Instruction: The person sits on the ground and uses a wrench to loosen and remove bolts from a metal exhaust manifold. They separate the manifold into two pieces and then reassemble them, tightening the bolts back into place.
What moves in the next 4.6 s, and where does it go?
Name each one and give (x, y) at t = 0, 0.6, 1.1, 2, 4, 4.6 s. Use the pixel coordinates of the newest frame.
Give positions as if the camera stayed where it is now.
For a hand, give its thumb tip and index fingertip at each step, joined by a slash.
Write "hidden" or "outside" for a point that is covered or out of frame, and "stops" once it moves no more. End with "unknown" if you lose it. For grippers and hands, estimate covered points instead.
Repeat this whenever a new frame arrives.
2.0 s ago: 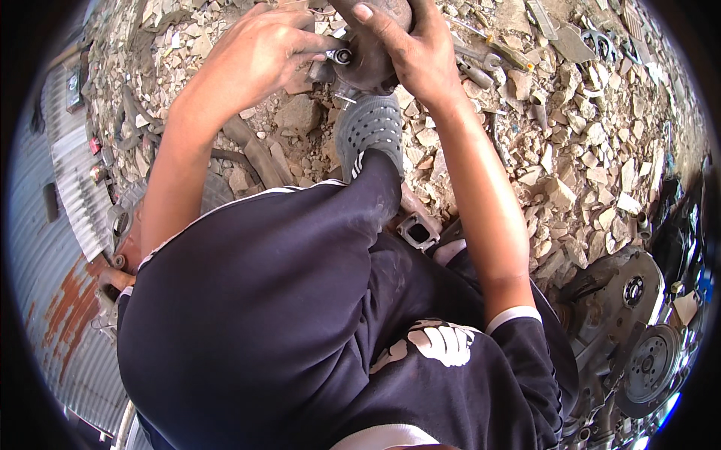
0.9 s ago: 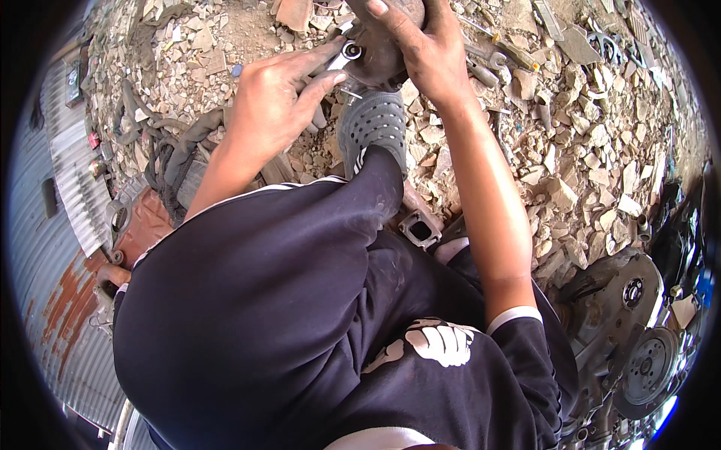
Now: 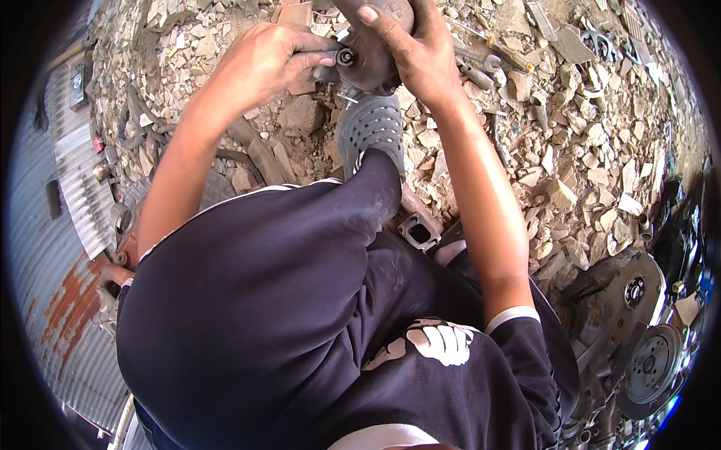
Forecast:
silver combination wrench: (331, 56) (316, 58) (324, 108) (318, 47) (323, 65) (317, 79)
left hand: (317, 57)/(326, 42) (316, 69)/(325, 38) (341, 85)/(340, 51) (319, 53)/(326, 40) (327, 72)/(334, 50) (311, 88)/(331, 56)

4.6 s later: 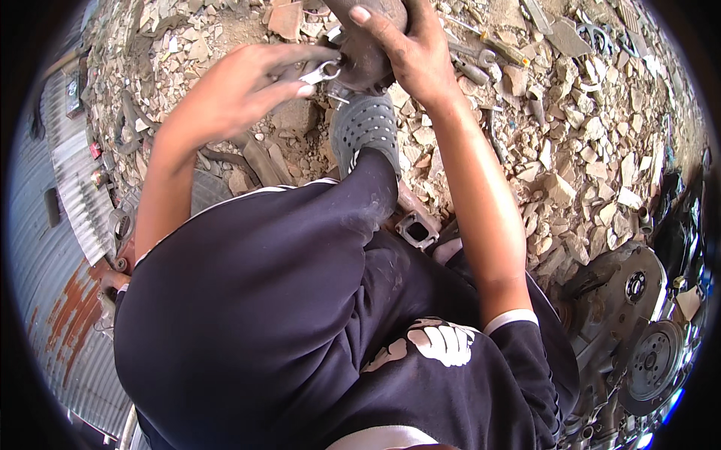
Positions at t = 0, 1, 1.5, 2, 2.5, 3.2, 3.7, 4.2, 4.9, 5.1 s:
silver combination wrench: (310, 78) (295, 89) (281, 81) (285, 79) (287, 74) (289, 55) (286, 61) (283, 79) (281, 68) (285, 64)
left hand: (305, 86)/(325, 53) (264, 82)/(245, 71) (253, 83)/(233, 86) (268, 85)/(249, 88) (271, 79)/(255, 80) (268, 53)/(249, 61) (265, 64)/(240, 79) (265, 79)/(249, 113) (262, 66)/(239, 74) (271, 66)/(257, 65)

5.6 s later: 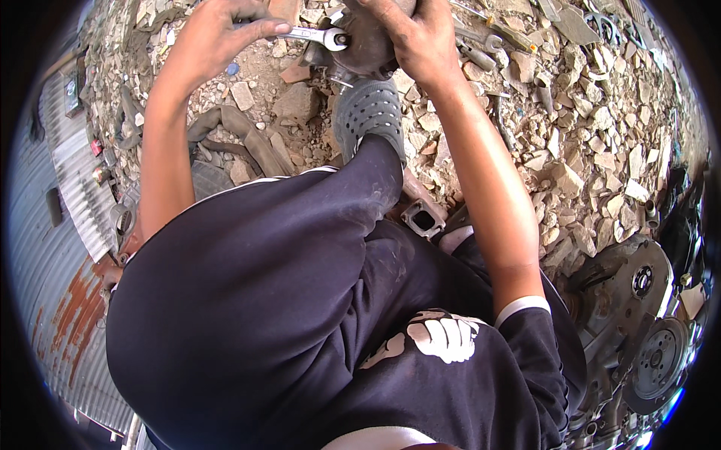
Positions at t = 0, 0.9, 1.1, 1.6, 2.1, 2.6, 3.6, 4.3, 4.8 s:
silver combination wrench: (293, 32) (298, 18) (300, 18) (304, 13) (316, 7) (291, 34) hidden (311, 63) hidden
turbocharger with rusty elbow pipe: (371, 39) (374, 37) (375, 36) (372, 33) (370, 34) (371, 37) (448, 51) (454, 54) (454, 54)
left hand: (275, 27)/(262, 27) outside outside outside outside (198, 6)/outside (397, 63)/(390, 47) outside unknown
right hand: outside outside outside outside outside (371, 17)/outside (502, 32)/(538, 19) (616, 67)/(629, 58) unknown

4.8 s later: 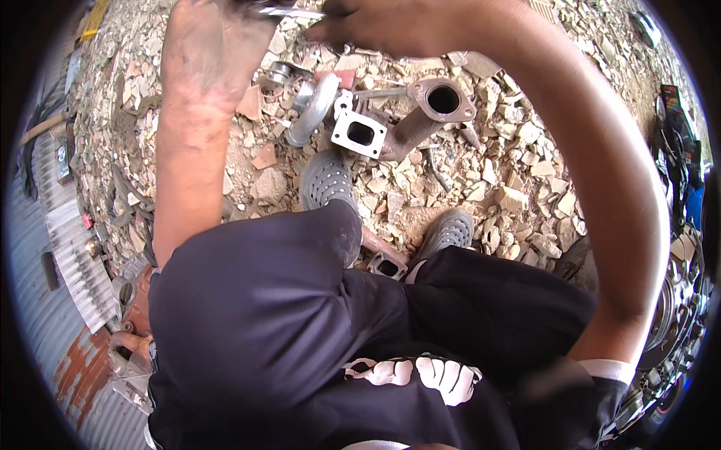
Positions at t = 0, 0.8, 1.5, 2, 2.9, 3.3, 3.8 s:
silver combination wrench: (287, 12) (523, 25) (530, 68) (509, 76) outside outside outside
left hand: outside (449, 96)/(427, 59) (372, 38)/(355, 24) (325, 80)/(301, 54) outside outside outside
right hand: (334, 24)/(361, 33) (536, 35)/(533, 50) (527, 73)/(527, 75) (508, 86)/(511, 79) (464, 4)/outside (420, 21)/outside (430, 100)/(429, 54)

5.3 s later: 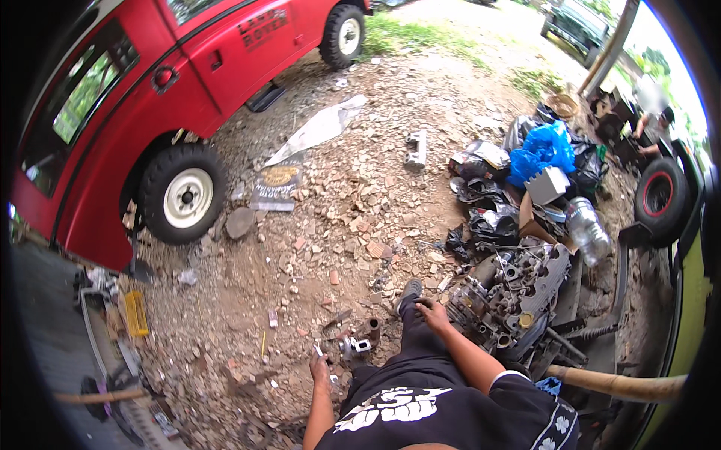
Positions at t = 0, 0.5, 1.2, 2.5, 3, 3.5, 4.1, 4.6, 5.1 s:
silver combination wrench: (320, 353) (322, 266) hidden (404, 256) (402, 314) (380, 286) (331, 358) (327, 343) (318, 346)
rusty tubular exhaust manifold: (403, 373) (403, 373) (403, 373) (403, 373) (403, 373) (403, 373) (403, 373) (401, 371) (421, 368)
left hand: (324, 353)/(326, 350) (328, 265)/(329, 264) (405, 196)/(403, 201) (398, 261)/(388, 262) (400, 319)/(391, 316) (380, 289)/(374, 295) (333, 361)/(331, 364) (329, 345)/(326, 349) (323, 346)/(321, 350)
right hand: (416, 306)/(415, 303) (442, 251)/(440, 250) (369, 356)/(367, 354) (278, 317)/(279, 313) (254, 351)/(258, 348) (284, 406)/(281, 407) (365, 381)/(373, 384) (378, 369)/(383, 378) (395, 377)/(400, 383)

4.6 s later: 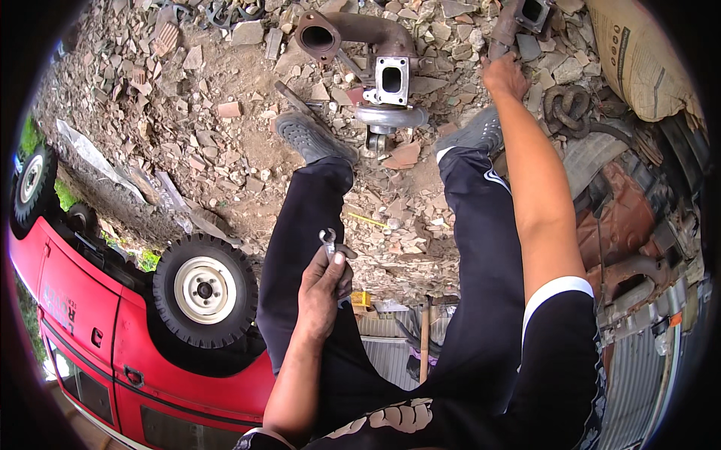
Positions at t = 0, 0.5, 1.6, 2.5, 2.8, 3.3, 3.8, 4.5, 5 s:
silver combination wrench: (332, 254) (344, 261) hidden hidden hidden hidden hidden (377, 153) (542, 227)
rusty tubular exhaust manifold: (513, 17) outside outside (370, 128) (375, 92) (373, 85) (380, 87) (368, 89) (368, 89)
left hand: (341, 253)/(353, 257) (347, 248)/(358, 254) (311, 266)/(354, 243) (379, 201)/(403, 195) (381, 158)/(402, 159) (391, 159)/(413, 160) (397, 158)/(415, 165) (385, 148)/(372, 155) (556, 316)/(524, 265)
right hand: (483, 58)/(509, 59) (538, 58)/(559, 55) unknown

